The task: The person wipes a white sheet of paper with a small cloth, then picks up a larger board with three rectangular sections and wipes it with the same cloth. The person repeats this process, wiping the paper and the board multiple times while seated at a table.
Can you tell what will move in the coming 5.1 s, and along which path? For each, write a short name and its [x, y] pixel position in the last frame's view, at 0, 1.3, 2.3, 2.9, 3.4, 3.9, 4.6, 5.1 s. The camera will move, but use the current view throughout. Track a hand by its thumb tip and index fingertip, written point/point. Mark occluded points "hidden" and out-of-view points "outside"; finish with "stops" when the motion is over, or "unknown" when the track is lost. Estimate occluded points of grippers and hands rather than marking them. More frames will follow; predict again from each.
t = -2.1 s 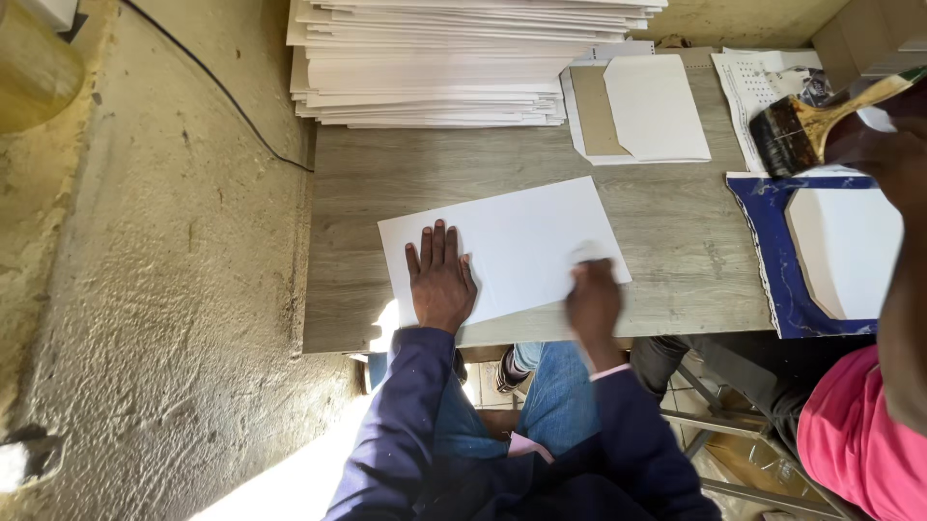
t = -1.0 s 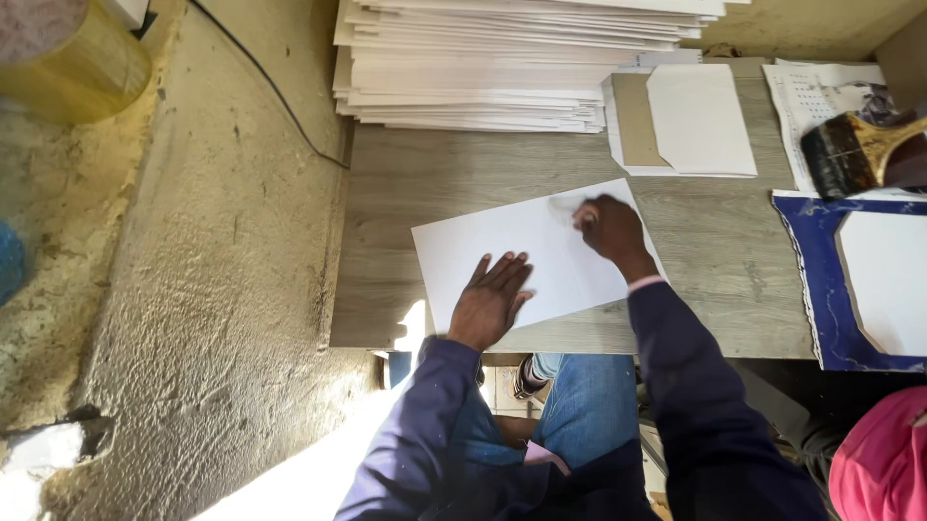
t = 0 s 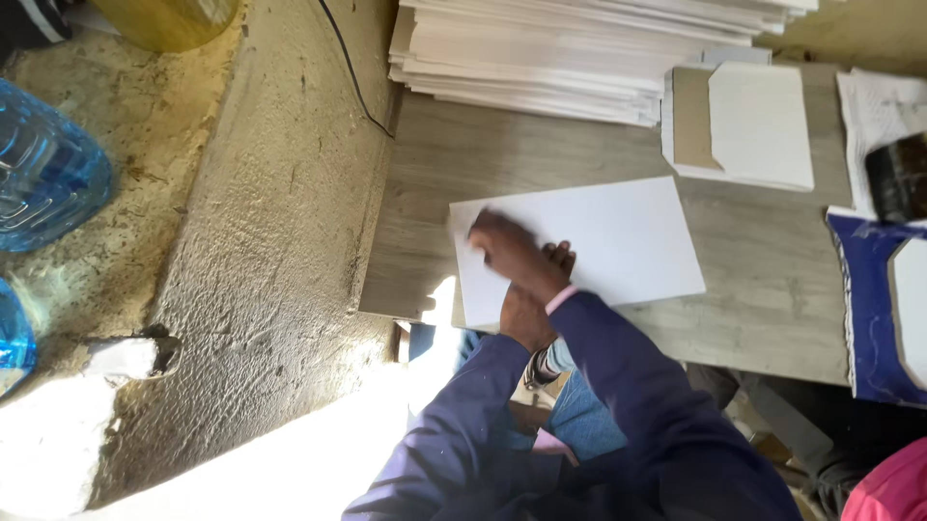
small white cloth: [466, 232] [435, 255] [641, 233] [619, 251] [561, 182] [676, 233] [434, 308] [446, 264]
white paper-covered board: [577, 250] [574, 250] [560, 253] [580, 256] [579, 258] [573, 261] [580, 275] [808, 237]
left hand: [574, 294]/[569, 274] [578, 293]/[568, 254] [502, 256]/[500, 226] [521, 271]/[503, 236] [523, 273]/[508, 235] [513, 271]/[509, 238] [444, 319]/[436, 302] [439, 273]/[444, 253]
right hand: [481, 247]/[474, 245] [447, 271]/[445, 273] [637, 254]/[638, 250] [622, 281]/[618, 277] [563, 199]/[561, 200] [672, 251]/[674, 252] [488, 342]/[491, 300] [876, 277]/[858, 290]

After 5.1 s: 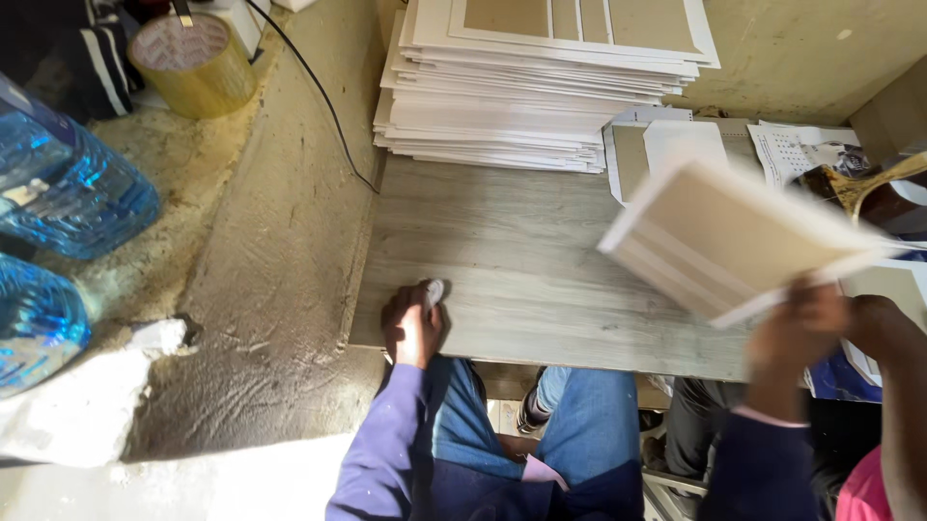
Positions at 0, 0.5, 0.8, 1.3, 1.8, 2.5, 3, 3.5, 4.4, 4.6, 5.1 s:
small white cloth: [433, 292] [431, 294] [432, 296] [430, 294] [421, 304] [449, 288] [499, 211] [505, 156] [503, 186] stops
white paper-covered board: [731, 240] outside outside [579, 17] [549, 35] stops
sectioned board with white paper flaps: [666, 149] [666, 149] [666, 149] [666, 149] [666, 149] [654, 152] [657, 162] [680, 167] [693, 410] [679, 400] [575, 385]
left hand: [427, 301]/[430, 283] [427, 300]/[426, 285] [424, 300]/[426, 285] [430, 302]/[428, 284] [426, 307]/[423, 288] [452, 293]/[449, 277] [512, 208]/[512, 187] [536, 172]/[498, 130] [567, 374]/[570, 377] [537, 380]/[545, 373] [431, 414]/[436, 369]
right hand: [802, 275]/[792, 288] outside [527, 56]/[535, 40] [716, 15]/[707, 38] [718, 127]/[727, 136] [696, 182]/[702, 198] [686, 195]/[705, 188] [718, 229]/[715, 219] [734, 464]/[732, 453] [895, 297]/[891, 314] [733, 418]/[678, 414]

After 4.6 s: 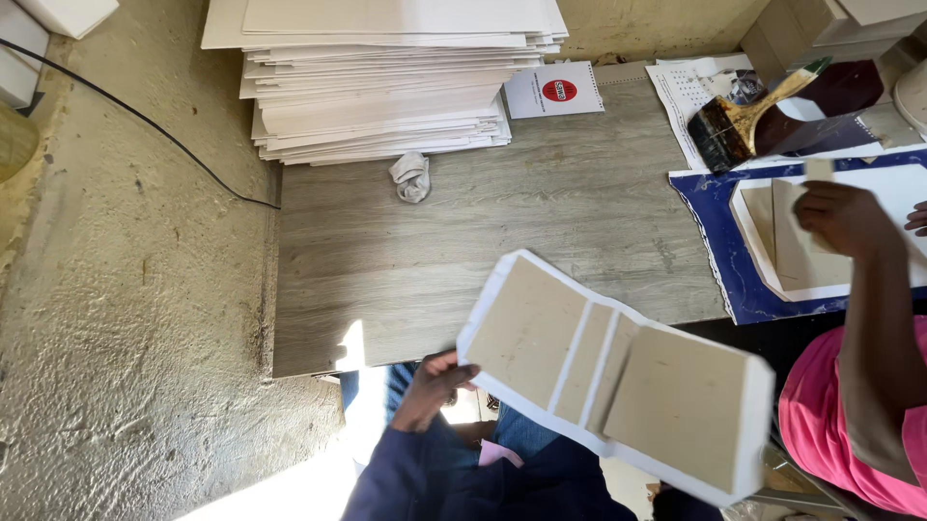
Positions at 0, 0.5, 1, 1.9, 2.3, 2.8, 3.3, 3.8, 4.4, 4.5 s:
small white cloth: [411, 177] [411, 177] [411, 177] [411, 177] [411, 177] [411, 177] [411, 177] [411, 177] [424, 240] [488, 241]
sectioned board with white paper flaps: [597, 369] [501, 373] [494, 387] [451, 305] [451, 306] [450, 310] [450, 309] [444, 314] [443, 304] [441, 301]
left hand: [475, 370]/[484, 361] [375, 429]/[375, 381] [402, 327]/[404, 314] [412, 261]/[404, 245] [431, 281]/[439, 263] [422, 276]/[421, 261] [395, 277]/[388, 262] stops
right hand: [798, 217]/[797, 234] [671, 362]/[624, 368] [602, 342]/[603, 319] [445, 274]/[459, 239] [445, 274]/[452, 255] [458, 274]/[472, 247] [465, 264]/[497, 236] [486, 269]/[528, 246] [436, 248]/[433, 242] [489, 256]/[489, 252]

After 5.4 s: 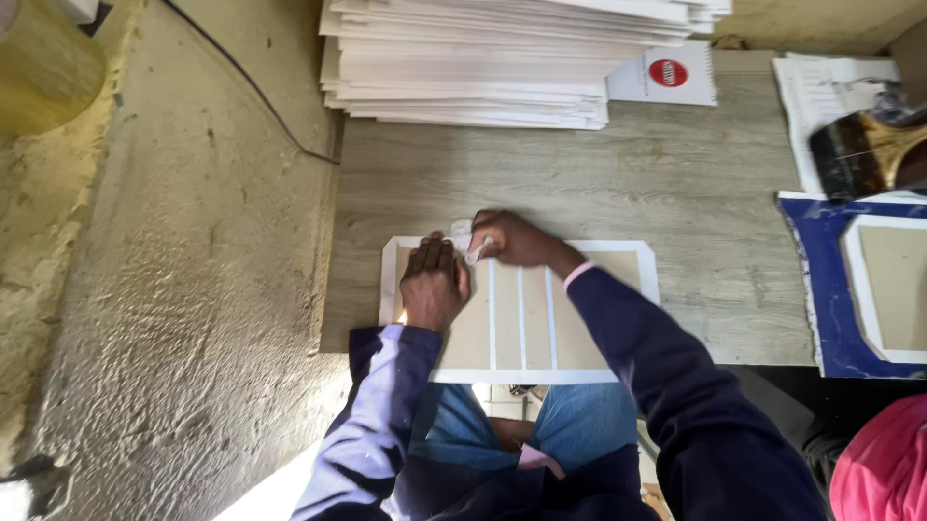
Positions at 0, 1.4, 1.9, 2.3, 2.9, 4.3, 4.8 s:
small white cloth: [466, 239] [454, 149] stops
sectioned board with white paper flaps: [520, 311] [575, 404] [558, 269] [501, 274] [506, 285] stops
left hand: [454, 264]/[447, 246] [527, 396]/[480, 340] [438, 290]/[425, 285] [429, 222]/[416, 210] [503, 247]/[502, 229] [451, 253]/[440, 224] [445, 252]/[433, 229]
right hand: [479, 249]/[471, 244] [500, 363]/[511, 353] [672, 154]/[670, 145] [548, 219]/[567, 204] [509, 245]/[511, 236] [554, 245]/[583, 215] [477, 186]/[463, 157]

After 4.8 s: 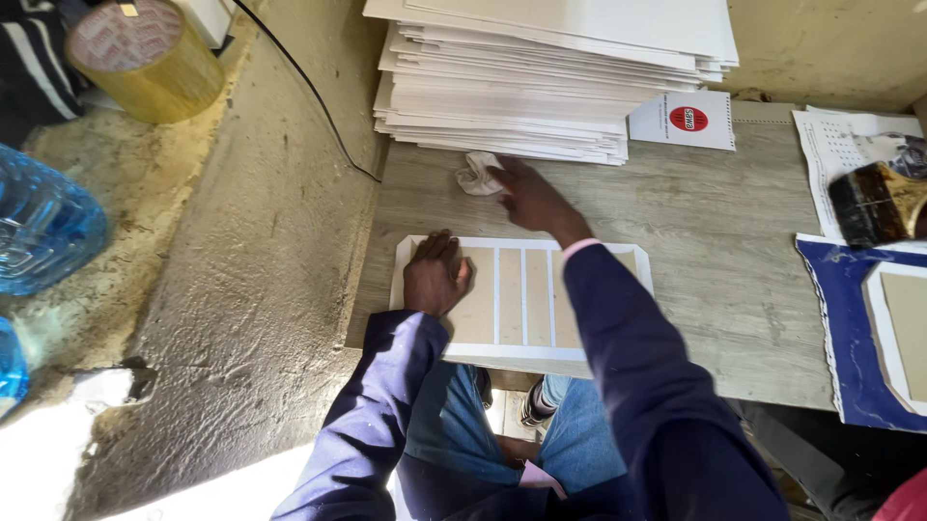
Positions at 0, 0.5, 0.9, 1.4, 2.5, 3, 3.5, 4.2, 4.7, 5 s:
small white cloth: [479, 174] [614, 230] [512, 233] [587, 232] [510, 175] [545, 242] [538, 205] [536, 180] stops
sectioned board with white paper flaps: [523, 297] [522, 297] [520, 297] [521, 296] [520, 297] [523, 391] [516, 350] [516, 360] [509, 366] [509, 368]
left hand: [466, 261]/[457, 239] [454, 257]/[456, 240] [454, 256]/[457, 241] [453, 255]/[457, 240] [483, 367]/[471, 394] [415, 330]/[415, 326] [413, 268]/[417, 262] [463, 230]/[468, 220] [442, 247]/[440, 241] [443, 252]/[443, 243]
right hand: [500, 202]/[489, 177] [619, 261]/[626, 260] [535, 250]/[541, 244] [596, 261]/[591, 251] [473, 212]/[489, 184] [551, 319]/[563, 330] [556, 234]/[552, 228] [586, 236]/[585, 229] [577, 243]/[570, 245] [576, 241]/[567, 246]

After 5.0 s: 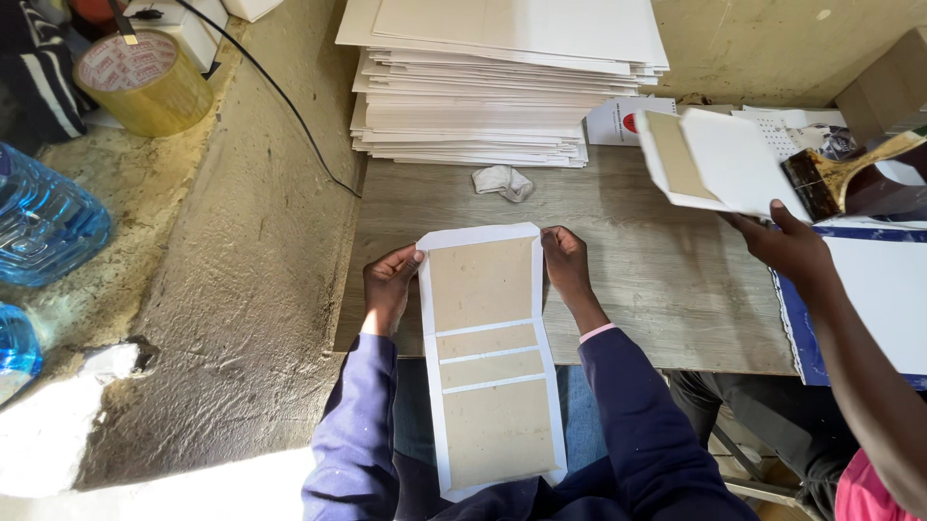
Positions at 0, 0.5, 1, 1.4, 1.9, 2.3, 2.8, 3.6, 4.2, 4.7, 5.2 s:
small white cloth: [503, 182] [503, 182] [503, 182] [503, 182] [503, 182] [503, 182] [507, 238] [598, 201] stops
sectioned board with white paper flaps: [490, 355] [490, 354] [493, 353] [494, 350] [493, 352] [498, 355] [494, 352] [470, 367] [511, 346] [515, 345] [506, 350]
left hand: [420, 251]/[419, 243] [420, 254]/[424, 249] [424, 246]/[434, 243] [434, 259]/[437, 249] [455, 269]/[454, 248] [458, 271]/[457, 249] [449, 274]/[452, 262] [388, 276]/[395, 267] [435, 243]/[443, 240] [448, 242]/[444, 236] [447, 246]/[440, 239]
right hand: [543, 234]/[535, 239] [547, 233]/[541, 240] [542, 232]/[537, 239] [456, 266]/[469, 237] [466, 269]/[474, 257] [492, 241]/[503, 243] [521, 251]/[517, 250] [549, 317]/[548, 307] [560, 246]/[558, 242] [565, 225]/[566, 221] [567, 236]/[562, 235]

